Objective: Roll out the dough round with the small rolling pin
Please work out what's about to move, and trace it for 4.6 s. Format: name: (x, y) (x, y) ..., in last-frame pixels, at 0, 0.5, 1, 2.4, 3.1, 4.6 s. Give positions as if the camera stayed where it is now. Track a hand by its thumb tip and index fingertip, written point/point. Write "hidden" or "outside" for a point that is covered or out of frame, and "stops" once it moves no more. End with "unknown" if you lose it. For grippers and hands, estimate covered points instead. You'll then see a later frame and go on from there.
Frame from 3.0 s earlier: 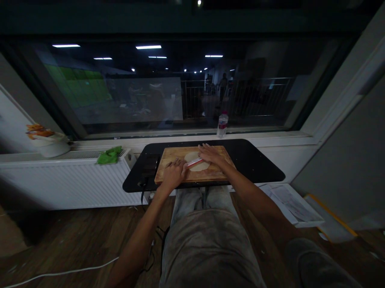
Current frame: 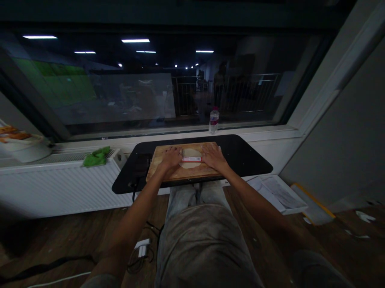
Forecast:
small wooden rolling pin with red and white label: (191, 159) (191, 161) (190, 153) stops
left hand: (180, 153)/(181, 150) (179, 152)/(181, 150) (174, 147)/(174, 143) (193, 165)/(193, 158) (192, 165)/(193, 159) (178, 151)/(180, 147)
right hand: (202, 153)/(202, 146) (201, 157)/(200, 152) (198, 156)/(195, 149) (195, 158)/(196, 150) (196, 158)/(196, 150) (199, 155)/(195, 152)

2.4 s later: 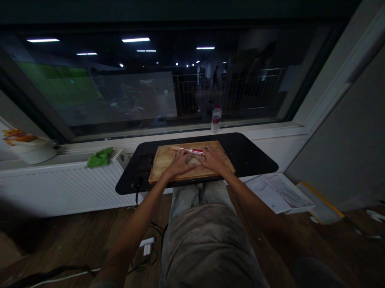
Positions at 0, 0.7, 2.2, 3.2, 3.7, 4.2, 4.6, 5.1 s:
small wooden rolling pin with red and white label: (192, 150) (192, 151) (192, 153) (192, 155) (192, 156) (187, 159) (185, 161) (184, 162)
left hand: (196, 164)/(195, 158) (194, 164)/(196, 158) (181, 151)/(182, 146) (181, 149)/(184, 145) unknown
right hand: (198, 157)/(199, 149) (198, 157)/(198, 150) (202, 154)/(198, 151) (200, 150)/(199, 139) (200, 153)/(201, 145) (195, 159)/(199, 151) (191, 167)/(194, 155) (192, 165)/(194, 154)

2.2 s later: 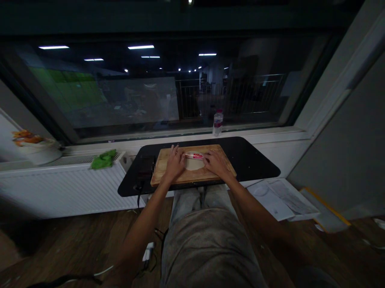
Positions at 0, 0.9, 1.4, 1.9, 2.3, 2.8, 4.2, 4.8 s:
small wooden rolling pin with red and white label: (194, 156) (194, 158) (193, 159) (189, 162) (187, 164) (186, 165) (194, 159) (194, 159)
right hand: (203, 157)/(200, 155) (201, 153)/(201, 143) (201, 157)/(203, 149) (197, 162)/(201, 154) (192, 170)/(196, 158) (193, 168)/(196, 157) (206, 150)/(202, 148) (200, 146)/(202, 141)

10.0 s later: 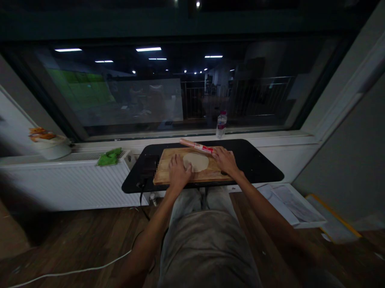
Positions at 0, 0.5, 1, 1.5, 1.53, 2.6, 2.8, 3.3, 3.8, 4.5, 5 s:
small wooden rolling pin with red and white label: (202, 148) (199, 148) (197, 148) (196, 149) (196, 149) (192, 157) (192, 158) (190, 159) (190, 158) (191, 161) (192, 163)
left hand: (188, 163)/(179, 154) (208, 163)/(194, 155) (201, 166)/(195, 158) (185, 161)/(182, 154) (185, 161)/(182, 154) (176, 154)/(178, 153) (181, 156)/(181, 156) (178, 155)/(178, 156) (182, 155)/(185, 152) unknown
right hand: (213, 154)/(212, 150) (209, 153)/(208, 149) (207, 154)/(206, 149) (207, 154)/(205, 150) (207, 154)/(205, 150) (204, 159)/(201, 156) (203, 156)/(202, 156) (200, 153)/(199, 155) (201, 151)/(201, 149) (201, 158)/(200, 151) (202, 160)/(205, 156)

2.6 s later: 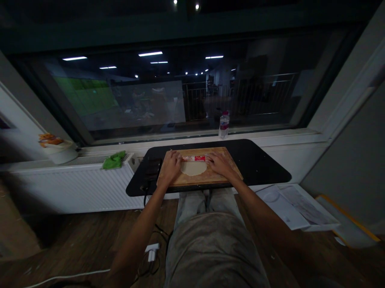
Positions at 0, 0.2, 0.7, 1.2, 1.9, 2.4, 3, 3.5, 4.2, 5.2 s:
small wooden rolling pin with red and white label: (195, 158) (195, 159) (193, 160) (193, 159) (194, 162) (195, 164) (196, 162) (194, 158) (194, 159) (195, 168)
right hand: (207, 160)/(204, 157) (206, 157)/(205, 157) (203, 154)/(202, 156) (204, 152)/(203, 150) (204, 159)/(203, 152) (205, 160)/(207, 157) (204, 155)/(205, 151) (203, 147)/(202, 146) unknown

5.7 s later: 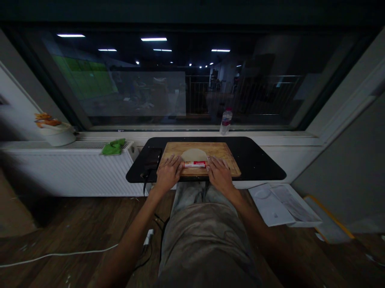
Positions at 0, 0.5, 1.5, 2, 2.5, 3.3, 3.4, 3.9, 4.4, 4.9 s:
small wooden rolling pin with red and white label: (194, 165) (194, 167) (194, 166) (194, 167) (195, 168) (194, 167) (195, 167) (194, 164) (193, 160) (193, 157)
left hand: (181, 165)/(183, 159) (179, 170)/(183, 162) (182, 158)/(182, 155) (182, 157)/(181, 157) (182, 160)/(182, 160) (182, 159)/(182, 160) (182, 158)/(183, 160) (182, 154)/(182, 155) (182, 150)/(182, 151) (181, 144)/(181, 146)
right hand: (208, 167)/(205, 157) (210, 172)/(205, 163) (208, 159)/(206, 152) (207, 159)/(206, 156) (207, 161)/(206, 160) (206, 158)/(205, 157) (206, 157)/(205, 156) (205, 153)/(205, 154) (204, 149)/(204, 151) (204, 144)/(205, 146)

